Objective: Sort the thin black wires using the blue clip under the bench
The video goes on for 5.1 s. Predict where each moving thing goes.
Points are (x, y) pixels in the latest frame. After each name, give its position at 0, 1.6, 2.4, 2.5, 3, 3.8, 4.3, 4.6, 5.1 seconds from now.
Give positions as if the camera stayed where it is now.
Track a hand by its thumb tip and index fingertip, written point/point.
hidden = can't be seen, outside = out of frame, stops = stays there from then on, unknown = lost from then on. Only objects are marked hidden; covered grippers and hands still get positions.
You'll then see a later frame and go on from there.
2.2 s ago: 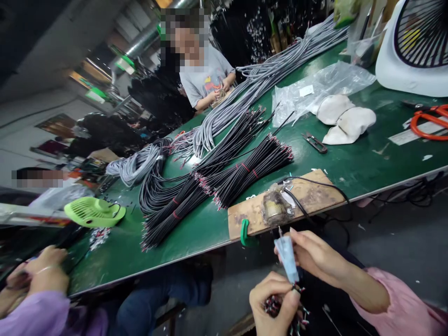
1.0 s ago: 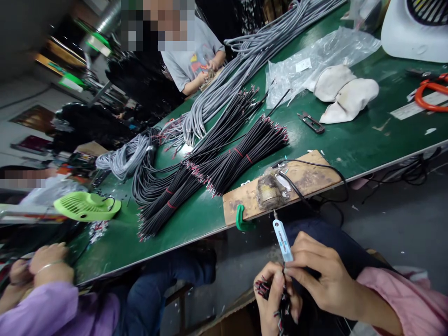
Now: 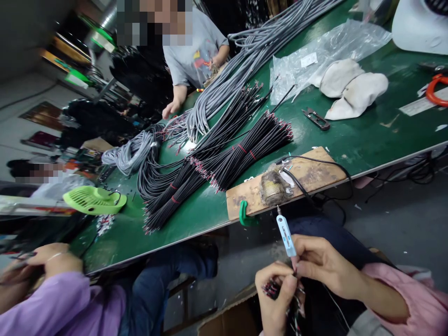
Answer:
bunch of thin black wires: (286, 296) (299, 304) (298, 305) (297, 304) (290, 298) (281, 286) (301, 302) (294, 304) (291, 297)
right hand: (293, 271)/(298, 275) (303, 271)/(305, 286) (300, 276)/(298, 276) (299, 271)/(302, 278) (290, 242)/(296, 255) (302, 216)/(292, 230) (290, 257)/(295, 268) (296, 252)/(297, 262) (297, 268)/(300, 274)

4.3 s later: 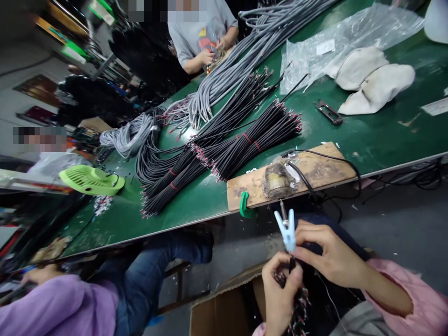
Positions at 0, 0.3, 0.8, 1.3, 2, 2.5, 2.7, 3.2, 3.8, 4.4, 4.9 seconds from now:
bunch of thin black wires: (295, 295) (289, 296) (287, 290) (284, 280) (277, 288) (278, 279) (283, 284) (286, 290) stops
left hand: (299, 266)/(292, 267) (293, 267)/(295, 278) (296, 272)/(299, 277) (297, 262)/(300, 268) (293, 266)/(295, 266) (292, 259)/(294, 263) (294, 263)/(298, 274) (294, 263)/(295, 277) (293, 265)/(299, 279) (291, 265)/(298, 279) (290, 263)/(296, 279)
right hand: (288, 251)/(292, 262) (295, 247)/(294, 256) (296, 263)/(298, 268) (304, 250)/(296, 249) (292, 212)/(271, 225) (298, 207)/(282, 221) (299, 228)/(296, 235) (295, 252)/(300, 264) (299, 256)/(295, 263) stops

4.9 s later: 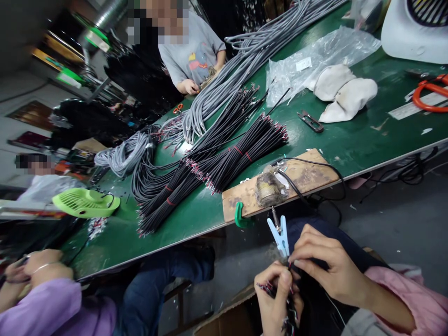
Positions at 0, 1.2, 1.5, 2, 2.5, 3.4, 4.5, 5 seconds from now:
bunch of thin black wires: (283, 300) (272, 287) (275, 285) (286, 295) (294, 309) (291, 308) (276, 280) (278, 287)
left hand: (286, 270)/(295, 286) (284, 268)/(286, 268) (286, 264)/(290, 269) (292, 274)/(295, 279) (291, 276)/(296, 284) (291, 279)/(297, 290) (288, 265)/(289, 269) (282, 268)/(287, 288)
right hand: (296, 262)/(291, 268) (281, 217)/(266, 237) (279, 217)/(272, 243) (299, 269)/(291, 264) (295, 263)/(299, 277) (294, 266)/(294, 275) (276, 222)/(278, 239) (289, 236)/(288, 243)

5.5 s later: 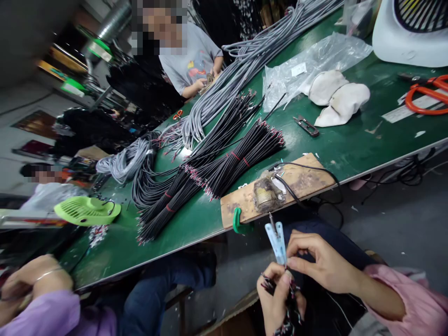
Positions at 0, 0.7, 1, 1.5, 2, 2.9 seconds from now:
bunch of thin black wires: (283, 301) (286, 302) (286, 302) (286, 302) (272, 297) (282, 302)
right hand: (285, 260)/(289, 271) (290, 265)/(289, 274) (287, 265)/(287, 274) (287, 267)/(290, 278) (273, 226)/(273, 245) (287, 282)/(285, 281)

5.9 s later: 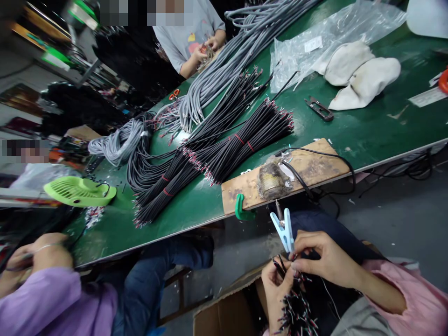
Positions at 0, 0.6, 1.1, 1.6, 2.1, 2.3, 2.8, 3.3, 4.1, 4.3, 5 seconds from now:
bunch of thin black wires: (293, 297) (290, 295) (278, 281) (277, 275) (279, 288) (281, 289) (285, 292) (288, 296) (288, 297) (287, 297) (275, 282)
left hand: (294, 265)/(292, 275) (291, 264)/(294, 274) (284, 265)/(283, 265) (285, 262)/(286, 262) (282, 269)/(286, 271) (282, 265)/(287, 272) (289, 270)/(291, 274) (291, 263)/(290, 272) (290, 268)/(289, 280) (287, 268)/(288, 280) (288, 264)/(281, 268)
right hand: (289, 264)/(290, 262) (295, 256)/(299, 267) (283, 214)/(270, 228) (298, 206)/(281, 220) (291, 267)/(286, 265) (290, 263)/(293, 269) (283, 256)/(284, 262) (280, 259)/(285, 266) (292, 252)/(293, 264) (293, 255)/(294, 265) (280, 212)/(272, 234)

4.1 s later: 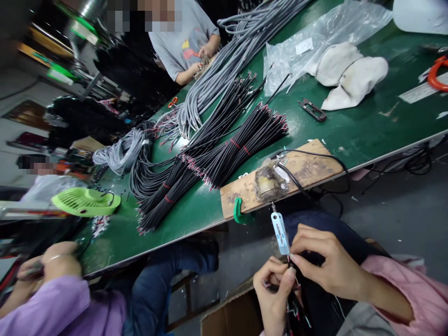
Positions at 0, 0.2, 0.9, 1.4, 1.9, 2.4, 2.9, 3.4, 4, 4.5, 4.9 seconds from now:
bunch of thin black wires: (288, 299) (287, 299) (274, 285) (276, 280) (282, 294) (286, 301) (281, 296) (282, 297) (295, 300) (292, 293) (285, 291)
left hand: (290, 270)/(290, 282) (286, 269)/(289, 282) (286, 266)/(279, 270) (289, 262)/(283, 263) (282, 272)/(286, 275) (291, 268)/(296, 279) (277, 262)/(290, 274) (280, 267)/(291, 285) (300, 275)/(303, 293) (291, 270)/(297, 281) (287, 266)/(294, 279)
right hand: (291, 254)/(292, 266) (292, 257)/(293, 266) (275, 215)/(269, 236) (291, 204)/(272, 230) (290, 250)/(286, 257) (284, 256)/(284, 260) (283, 250)/(287, 265) (290, 250)/(289, 259) (301, 274)/(312, 283) (302, 276)/(296, 275) (292, 260)/(296, 270)

